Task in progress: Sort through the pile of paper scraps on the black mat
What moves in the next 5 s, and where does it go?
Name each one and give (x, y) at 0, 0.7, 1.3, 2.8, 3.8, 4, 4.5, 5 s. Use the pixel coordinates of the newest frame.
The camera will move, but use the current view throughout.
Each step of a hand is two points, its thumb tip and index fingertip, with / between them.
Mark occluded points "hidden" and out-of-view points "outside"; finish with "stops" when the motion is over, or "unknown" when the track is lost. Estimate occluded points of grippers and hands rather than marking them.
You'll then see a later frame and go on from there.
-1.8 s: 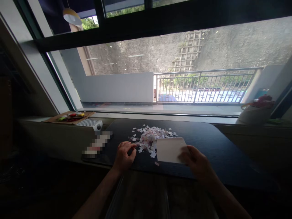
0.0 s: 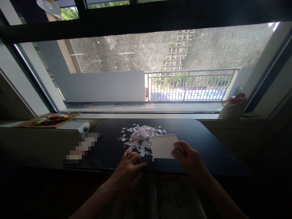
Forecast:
white plastic scraper: (165, 147) (171, 153) (179, 152) (177, 152) (155, 153) (177, 142) (179, 152) (178, 157)
small white paper scrap: (153, 159) (155, 166) (159, 166) hidden hidden hidden hidden hidden
left hand: (139, 172)/(147, 166) (127, 147)/(129, 145) stops
right hand: (175, 149)/(173, 147) (182, 154)/(181, 152) (190, 154)/(188, 152) (187, 151)/(186, 151) (166, 154)/(165, 153) (184, 149)/(184, 147) (185, 162)/(187, 160) (186, 166)/(187, 165)

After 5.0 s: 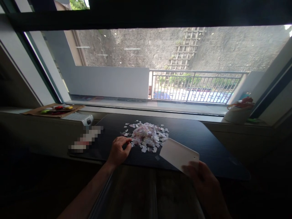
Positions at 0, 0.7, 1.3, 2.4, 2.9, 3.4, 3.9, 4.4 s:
white plastic scraper: (179, 156) (165, 157) (165, 159) (179, 148) (182, 147) (171, 147) (178, 152) (185, 153)
rectangular white paper scrap: hidden hidden hidden (157, 157) (157, 157) (157, 157) (165, 163) (169, 165)
right hand: (187, 165)/(187, 164) (175, 163)/(174, 161) (174, 166)/(173, 164) (192, 153)/(189, 151) (195, 154)/(191, 151) (183, 153)/(180, 150) (193, 156)/(189, 154) (196, 154)/(193, 154)

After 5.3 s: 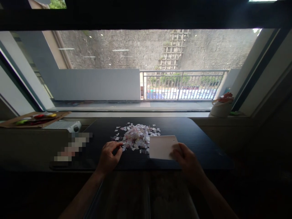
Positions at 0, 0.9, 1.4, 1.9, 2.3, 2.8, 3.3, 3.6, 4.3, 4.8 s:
white plastic scraper: (163, 147) (159, 151) (160, 151) (152, 151) (146, 156) (172, 153) (183, 145) (185, 148) (189, 147) (187, 152)
small white paper scrap: hidden hidden hidden hidden hidden hidden hidden (167, 154) (172, 153) (171, 159)
left hand: (122, 147)/(123, 145) (121, 148)/(124, 145) (121, 148)/(124, 144) (121, 148)/(124, 145) (121, 148)/(124, 145) (122, 148)/(124, 145) (122, 148)/(123, 145) (122, 148)/(123, 145) (155, 153)/(160, 151) (156, 151)/(160, 151)
right hand: (173, 150)/(171, 148) (172, 153)/(169, 152) (170, 153)/(168, 151) (162, 153)/(160, 152) (158, 155)/(155, 154) (185, 158)/(184, 155) (191, 150)/(190, 147) (195, 150)/(193, 148) (199, 150)/(197, 147) (199, 155)/(195, 152)

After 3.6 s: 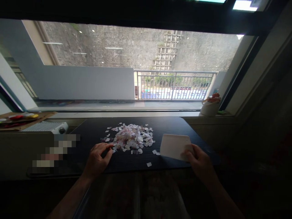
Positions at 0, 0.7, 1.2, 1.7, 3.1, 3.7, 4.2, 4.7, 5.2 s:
white plastic scraper: (176, 147) (179, 145) (178, 151) (168, 152) (164, 150) (172, 144) (169, 146) (169, 149) (169, 149)
small white paper scrap: (158, 153) (163, 153) (162, 158) hidden hidden hidden hidden hidden hidden
small white paper scrap: hidden hidden hidden hidden hidden (154, 151) (153, 160) (155, 163) (156, 165)
left hand: (112, 150)/(113, 146) (146, 153)/(152, 151) (147, 151)/(151, 151) (123, 149)/(127, 146) (118, 153)/(121, 148) stops
right hand: (184, 149)/(183, 147) (188, 148)/(186, 145) (188, 153)/(185, 151) (179, 153)/(176, 151) (175, 151)/(172, 150) (180, 147)/(179, 145) (180, 148)/(177, 147) (179, 148)/(178, 147) (178, 150)/(177, 149)

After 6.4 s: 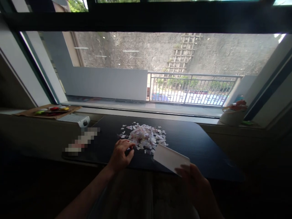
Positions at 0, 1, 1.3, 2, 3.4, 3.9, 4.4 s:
white plastic scraper: (172, 159) (171, 156) (167, 158) (160, 154) (170, 149) (173, 149) (177, 152)
left hand: (132, 150)/(136, 146) (132, 149)/(135, 145) (132, 149)/(135, 145) (133, 147)/(135, 145) (125, 145)/(127, 143) stops
right hand: (182, 168)/(181, 167) (179, 160)/(178, 157) (176, 162)/(175, 159) (169, 158)/(168, 155) (180, 153)/(178, 151) (182, 154)/(180, 153) (187, 156)/(185, 153)

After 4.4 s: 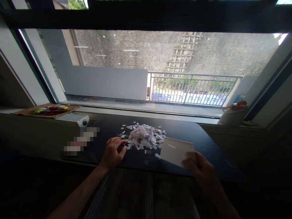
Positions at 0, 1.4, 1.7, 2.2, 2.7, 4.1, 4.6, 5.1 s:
white plastic scraper: (177, 152) (180, 151) (179, 149) (195, 145) (193, 146) (193, 146) (187, 152) (186, 155)
small narrow paper scrap: hidden hidden hidden hidden hidden (168, 157) (168, 157) (169, 163)
left hand: (125, 146)/(127, 143) (126, 146)/(127, 143) (126, 146)/(127, 143) (143, 148)/(146, 146) (165, 155)/(164, 158) (153, 150)/(154, 151) (128, 141)/(131, 139) (123, 144)/(125, 138)
right hand: (187, 156)/(186, 154) (193, 155)/(190, 152) (190, 154)/(188, 151) (204, 151)/(202, 149) (202, 152)/(201, 151) (202, 153)/(201, 151) (199, 158)/(196, 156) (198, 158)/(195, 156)

